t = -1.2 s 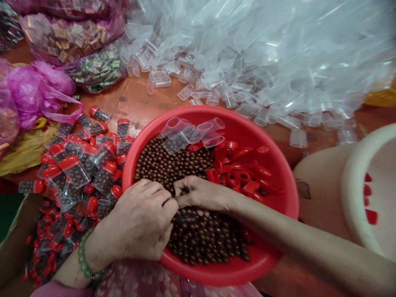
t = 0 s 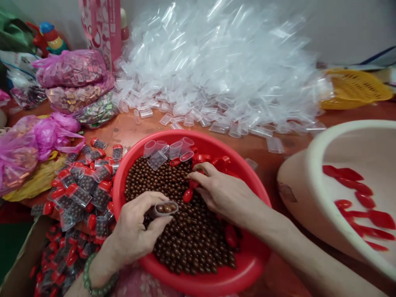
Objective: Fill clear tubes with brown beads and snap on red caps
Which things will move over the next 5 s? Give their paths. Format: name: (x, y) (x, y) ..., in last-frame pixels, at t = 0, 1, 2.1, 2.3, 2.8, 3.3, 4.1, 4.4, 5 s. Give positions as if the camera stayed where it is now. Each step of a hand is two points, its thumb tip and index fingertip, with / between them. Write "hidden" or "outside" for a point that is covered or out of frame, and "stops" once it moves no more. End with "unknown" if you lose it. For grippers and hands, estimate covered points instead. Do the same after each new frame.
clear plastic tube: (163, 210) (166, 214) (182, 234) (167, 217) (167, 220) (166, 213) (166, 212) (161, 213) (158, 217)
red plastic cap: (190, 190) (180, 218) (185, 215) (191, 208) (177, 212) (194, 204) (163, 205) (163, 203) (157, 205)
left hand: (168, 213)/(171, 205) (179, 225)/(179, 216) (192, 246)/(201, 238) (182, 232)/(182, 217) (180, 231)/(179, 223) (177, 223)/(176, 214) (171, 222)/(173, 216) (171, 221)/(173, 217) (160, 215)/(177, 215)
right hand: (199, 186)/(189, 185) (181, 227)/(163, 201) (184, 219)/(183, 205) (192, 209)/(189, 193) (179, 215)/(179, 209) (193, 206)/(196, 196) (166, 209)/(170, 211) (157, 233)/(159, 203) (154, 221)/(151, 203)

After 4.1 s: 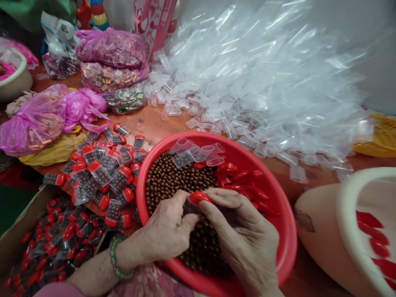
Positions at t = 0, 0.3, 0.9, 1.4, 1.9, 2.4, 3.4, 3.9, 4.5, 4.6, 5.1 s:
clear plastic tube: (191, 207) (190, 207) (189, 209) (174, 218) (99, 159) (101, 168) stops
red plastic cap: (200, 198) (196, 197) (192, 197) (139, 172) (101, 155) (103, 158) stops
clear plastic tube: (183, 158) (183, 158) (183, 158) (183, 158) (177, 162) (173, 173) (186, 190) (193, 196) (187, 195) (191, 196) (199, 195)
left hand: (198, 217)/(200, 212) (203, 216)/(204, 213) (206, 206)/(213, 211) (168, 198)/(176, 215) (110, 154)/(104, 147) (164, 189)/(171, 179) (183, 200)/(184, 171) (197, 203)/(199, 203) (195, 201)/(198, 199) (196, 203)/(201, 201) (203, 202)/(209, 198)
right hand: (203, 203)/(208, 205) (185, 224)/(196, 195) (182, 212)/(189, 193) (179, 221)/(168, 208) (179, 164)/(178, 160) (175, 178)/(171, 173) (188, 201)/(178, 192) (204, 200)/(192, 183) (220, 202)/(218, 203) (233, 195)/(229, 195) (219, 184)/(215, 185)

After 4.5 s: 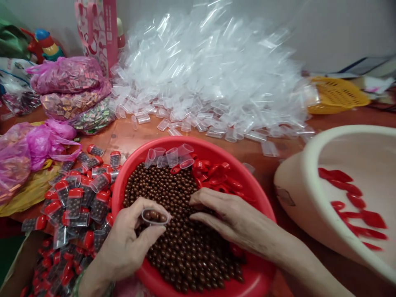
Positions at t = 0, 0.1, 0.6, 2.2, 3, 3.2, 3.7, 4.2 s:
clear plastic tube: (154, 218) (157, 218) (166, 214) (156, 216) (138, 211) (137, 215) (143, 213) (148, 214)
red plastic cap: hidden hidden (196, 171) (188, 213) (171, 211) (153, 219) (168, 200) (153, 205)
left hand: (164, 221)/(168, 218) (164, 224)/(170, 220) (173, 219)/(178, 213) (170, 223)/(175, 219) (168, 213)/(162, 210) (171, 218)/(161, 211) (167, 218)/(164, 210) (166, 222)/(171, 212)
right hand: (194, 211)/(193, 212) (205, 199)/(202, 199) (197, 185)/(195, 187) (220, 219)/(194, 208) (176, 212)/(173, 207) (160, 221)/(151, 216) (168, 204)/(166, 195) (160, 210)/(153, 207)

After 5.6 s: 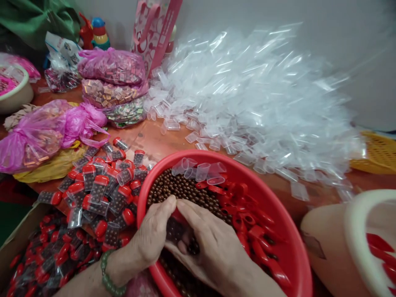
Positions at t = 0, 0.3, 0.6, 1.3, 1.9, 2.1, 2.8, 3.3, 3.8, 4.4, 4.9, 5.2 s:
clear plastic tube: (176, 230) (118, 199) (78, 180) hidden hidden hidden hidden hidden hidden hidden hidden hidden
red plastic cap: (178, 215) (123, 190) (83, 173) hidden hidden hidden hidden hidden hidden hidden hidden hidden
clear plastic tube: (180, 167) (180, 167) (179, 169) (170, 204) (190, 224) (190, 231) (197, 222) (190, 218) (200, 226) (199, 223) (198, 227) (191, 217)
red plastic cap: hidden hidden hidden hidden hidden hidden hidden hidden (240, 212) (226, 242) (233, 229) (225, 239)
left hand: (170, 196)/(191, 220) (122, 189)/(131, 189) (90, 173)/(81, 161) (152, 211)/(162, 185) (184, 234)/(183, 194) (204, 243)/(210, 223) (213, 236)/(209, 231) (204, 230)/(210, 229) (212, 235)/(213, 230) (226, 244)/(212, 229) (224, 239)/(207, 231) (218, 228)/(201, 222)
right hand: (171, 242)/(176, 203) (185, 177)/(191, 162) (169, 175)/(172, 165) (180, 215)/(171, 218) (192, 241)/(178, 214) (211, 251)/(185, 221) (231, 241)/(232, 238) (262, 224)/(252, 222) (242, 221)/(239, 228) (227, 235)/(217, 219) (243, 227)/(246, 215) (236, 247)/(226, 230)

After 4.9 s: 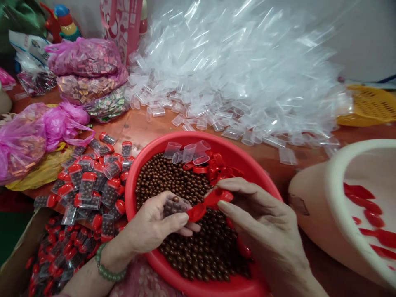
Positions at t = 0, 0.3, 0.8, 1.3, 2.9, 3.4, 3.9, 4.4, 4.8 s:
clear plastic tube: (176, 206) (169, 198) (173, 203) (179, 211) (165, 204) (164, 215) (158, 236) (101, 207) (70, 191)
red plastic cap: (209, 203) (200, 212) (190, 210) (205, 195) (166, 192) (160, 199) (155, 222) (101, 194) (72, 180)
clear plastic tube: (189, 153) (189, 153) (189, 153) (189, 153) (189, 153) (189, 153) (189, 153) (182, 157) (177, 167)
left hand: (196, 213)/(188, 209) (190, 204)/(182, 202) (183, 209)/(185, 203) (190, 217)/(194, 212) (183, 206)/(183, 212) (174, 199)/(182, 225) (157, 205)/(149, 229) (103, 177)/(90, 161) (163, 191)/(166, 181)
right hand: (217, 200)/(219, 188) (212, 219)/(201, 205) (197, 213)/(181, 209) (212, 201)/(212, 189) (162, 220)/(172, 186) (166, 216)/(170, 203) (163, 235)/(154, 227) (184, 161)/(177, 152) (177, 167)/(175, 169)

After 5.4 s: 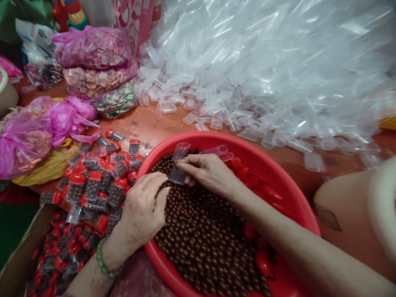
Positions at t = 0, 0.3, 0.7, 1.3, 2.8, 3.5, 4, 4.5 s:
clear plastic tube: (179, 172) (170, 189) (184, 223) (196, 221) (185, 238) (214, 253) (224, 274) (213, 257)
red plastic cap: hidden hidden hidden hidden (223, 219) (230, 250) (232, 249) (244, 241)
left hand: (166, 189)/(172, 179) (164, 188)/(171, 181) (196, 269)/(197, 225) (191, 226)/(204, 218) (211, 233)/(195, 220) (221, 245)/(213, 241) (235, 273)/(233, 270) (230, 260)/(222, 245)
right hand: (176, 164)/(178, 174) (170, 196)/(177, 203) (176, 209)/(182, 214) (178, 208)/(186, 213) (241, 226)/(225, 212) (225, 261)/(209, 249) (232, 261)/(227, 251) (245, 246)/(246, 238)

